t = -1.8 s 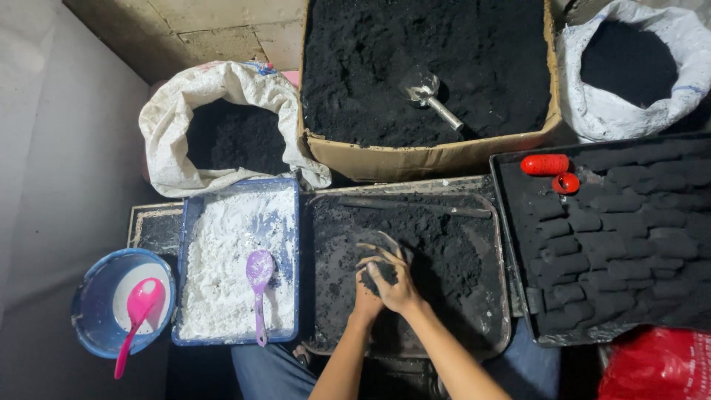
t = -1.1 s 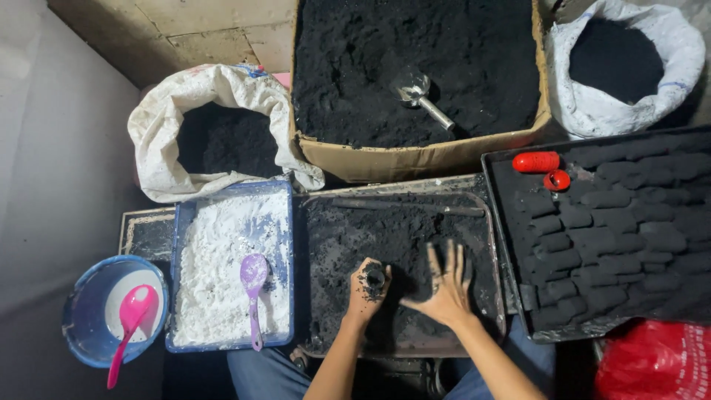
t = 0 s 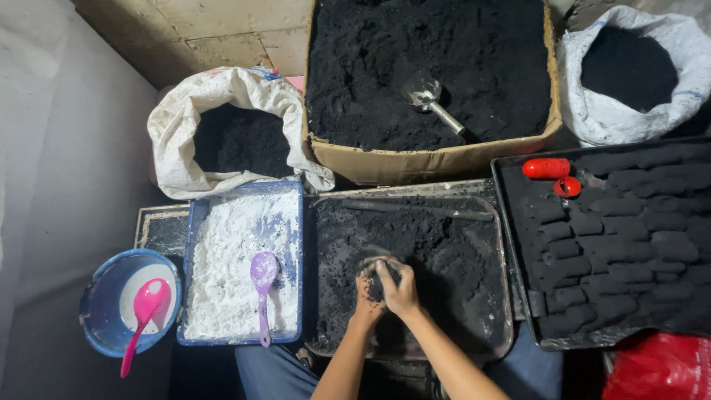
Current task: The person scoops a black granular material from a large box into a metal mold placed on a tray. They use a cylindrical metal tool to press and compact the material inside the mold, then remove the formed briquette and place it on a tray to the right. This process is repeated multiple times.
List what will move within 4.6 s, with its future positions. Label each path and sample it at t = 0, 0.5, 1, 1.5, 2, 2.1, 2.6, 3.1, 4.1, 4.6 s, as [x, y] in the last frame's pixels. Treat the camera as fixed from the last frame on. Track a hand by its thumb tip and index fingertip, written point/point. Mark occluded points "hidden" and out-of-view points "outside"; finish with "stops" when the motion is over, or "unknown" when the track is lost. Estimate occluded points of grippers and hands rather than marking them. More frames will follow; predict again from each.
left hand: [395, 277]/[384, 262] [395, 269]/[385, 277] [406, 282]/[391, 279] [364, 313]/[359, 258] [388, 292]/[388, 266] [386, 293]/[386, 268] [388, 290]/[389, 272] [392, 288]/[391, 276] [386, 290]/[389, 271] [381, 293]/[388, 268]
right hand: [363, 260]/[370, 261] [404, 316]/[435, 253] [418, 281]/[418, 269] [415, 273]/[426, 265] [402, 248]/[397, 270] [388, 254]/[384, 275] [400, 256]/[398, 259] [388, 268]/[393, 254] [390, 309]/[386, 288] [388, 309]/[388, 287]

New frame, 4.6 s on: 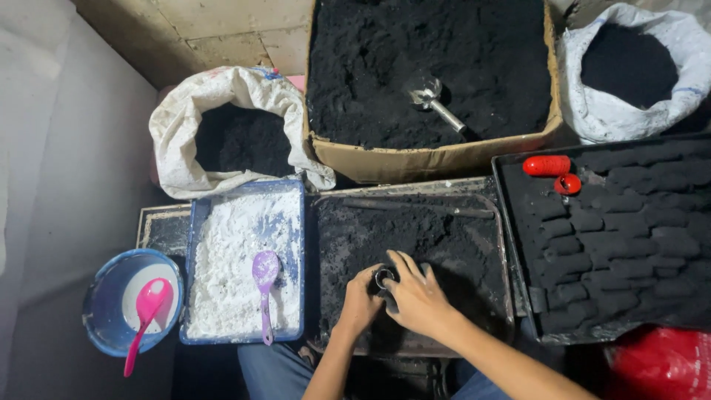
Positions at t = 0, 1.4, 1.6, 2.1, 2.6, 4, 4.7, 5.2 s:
dark cylindrical tamping rod: [419, 208] [419, 208] [419, 208] [413, 205] [362, 190] [382, 279] [394, 272] [376, 276]
left hand: [382, 291]/[388, 266] [401, 276]/[394, 271] [400, 273]/[393, 272] [398, 276]/[391, 277] [393, 279]/[389, 277] [393, 280]/[389, 279] [392, 282]/[390, 274] [391, 272]/[381, 287]
right hand: [389, 306]/[389, 285] [441, 221]/[446, 205] [465, 221]/[461, 206] [499, 221]/[475, 195] [355, 183]/[355, 180] [355, 270]/[366, 293] [372, 268]/[391, 288] [356, 275]/[379, 292]

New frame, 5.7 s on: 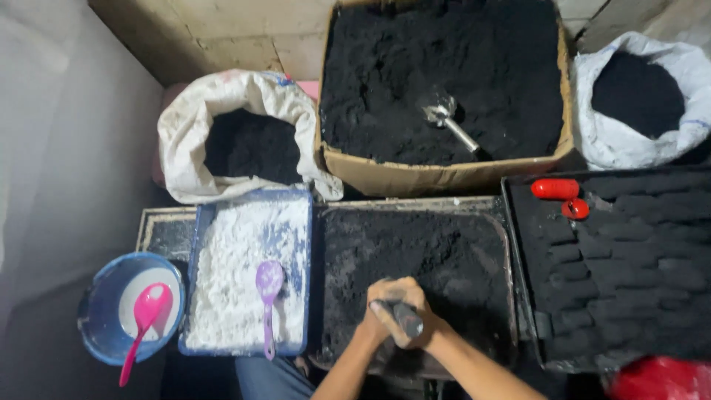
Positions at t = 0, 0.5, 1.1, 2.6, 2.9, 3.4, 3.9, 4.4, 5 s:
dark cylindrical tamping rod: [402, 314] [401, 321] [411, 323] [405, 331] [400, 331] [399, 334] [411, 320] [462, 340] [455, 331]
left hand: [410, 297]/[403, 307] [397, 294]/[392, 307] [408, 310]/[415, 304] [406, 330]/[411, 297] [358, 315]/[378, 277] [366, 288]/[375, 273] [413, 312]/[414, 307] [407, 310]/[404, 301] [409, 303]/[400, 305]
right hand: [373, 307]/[386, 325] [369, 303]/[381, 324] [395, 346]/[408, 336] [385, 343]/[381, 334] [388, 331]/[388, 334] [374, 345]/[387, 342] [374, 333]/[405, 337] [435, 339]/[457, 367] [438, 327]/[461, 349]

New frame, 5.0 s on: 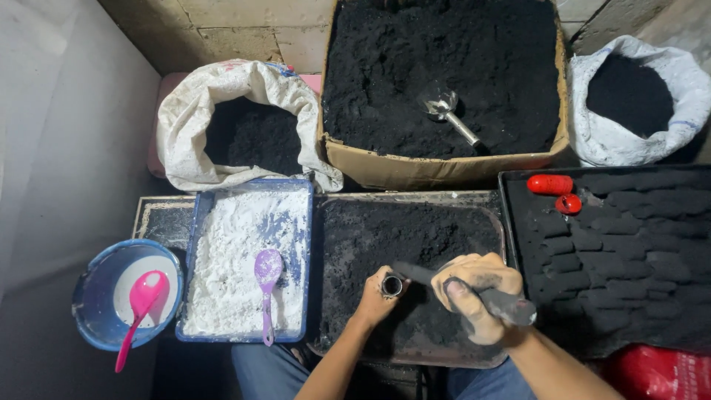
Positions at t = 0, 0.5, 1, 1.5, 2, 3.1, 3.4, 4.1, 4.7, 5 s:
dark cylindrical tamping rod: [461, 290] [455, 284] [462, 288] [478, 306] [438, 288] [423, 281] [423, 288] [437, 290] [461, 306] [449, 311]
left hand: [407, 282]/[397, 283] [404, 283]/[392, 286] [405, 282]/[390, 284] [408, 282]/[400, 282] [406, 280]/[398, 284] [401, 293]/[410, 292] [407, 297]/[412, 283] [408, 297]/[399, 276] [401, 290]/[394, 285] [400, 292]/[395, 285]
right hand: [446, 284]/[466, 308] [447, 272]/[452, 299] [456, 273]/[461, 298] [491, 295]/[505, 331] [423, 274]/[432, 305] [392, 277]/[418, 293] [390, 281]/[414, 295] [402, 281]/[427, 300] [444, 299]/[466, 327] [428, 307]/[455, 331]

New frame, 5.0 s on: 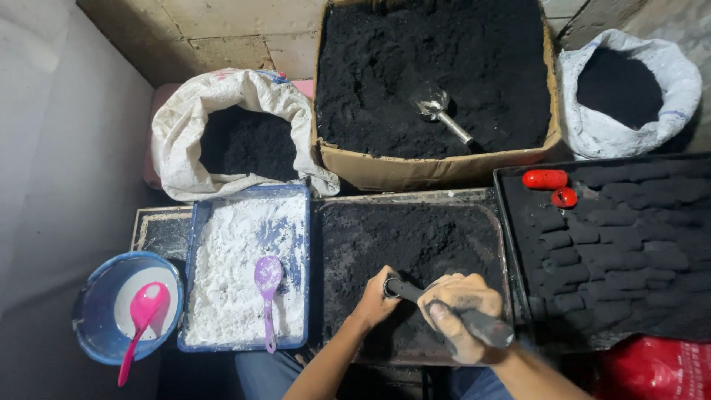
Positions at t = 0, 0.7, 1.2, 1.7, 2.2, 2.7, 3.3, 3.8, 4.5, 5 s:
dark cylindrical tamping rod: [450, 311] [425, 293] [420, 286] [422, 282] [423, 287] [425, 288] [428, 288] [438, 282] [397, 285] [420, 300]
left hand: [401, 293]/[397, 286] [408, 294]/[394, 289] [417, 284]/[412, 294] [420, 271]/[424, 277] [424, 284]/[428, 284] [418, 283]/[419, 291] [404, 282]/[391, 284] [407, 286]/[394, 282] [399, 284]/[385, 288] [396, 279]/[388, 287]
right hand: [428, 307]/[456, 331] [392, 285]/[419, 307] [386, 281]/[416, 298] [389, 275]/[416, 291] [389, 281]/[412, 297] [391, 283]/[421, 297] [397, 278]/[424, 298] [410, 271]/[423, 301] [368, 280]/[403, 298] [389, 295]/[403, 314]

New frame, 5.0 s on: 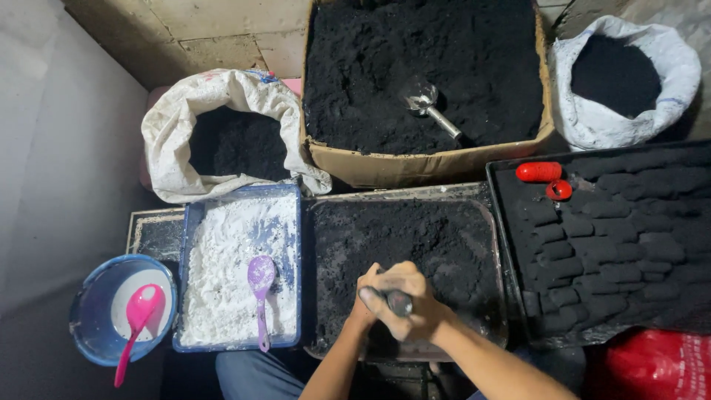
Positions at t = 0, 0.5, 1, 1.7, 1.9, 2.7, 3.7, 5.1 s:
dark cylindrical tamping rod: [394, 300] [375, 320] [396, 307] [408, 298] [402, 289] [404, 279] [403, 290] [391, 299]
left hand: [386, 276]/[377, 285] [383, 284]/[377, 292] [386, 277]/[383, 284] [389, 281]/[385, 282] [389, 280]/[381, 283] [393, 284]/[382, 279] [390, 280]/[377, 288] [412, 292]/[405, 288]
right hand: [363, 295]/[379, 314] [343, 302]/[373, 323] [364, 299]/[392, 313] [379, 290]/[401, 309] [371, 279]/[400, 297] [370, 271]/[389, 298] [375, 287]/[402, 302] [361, 295]/[393, 304]

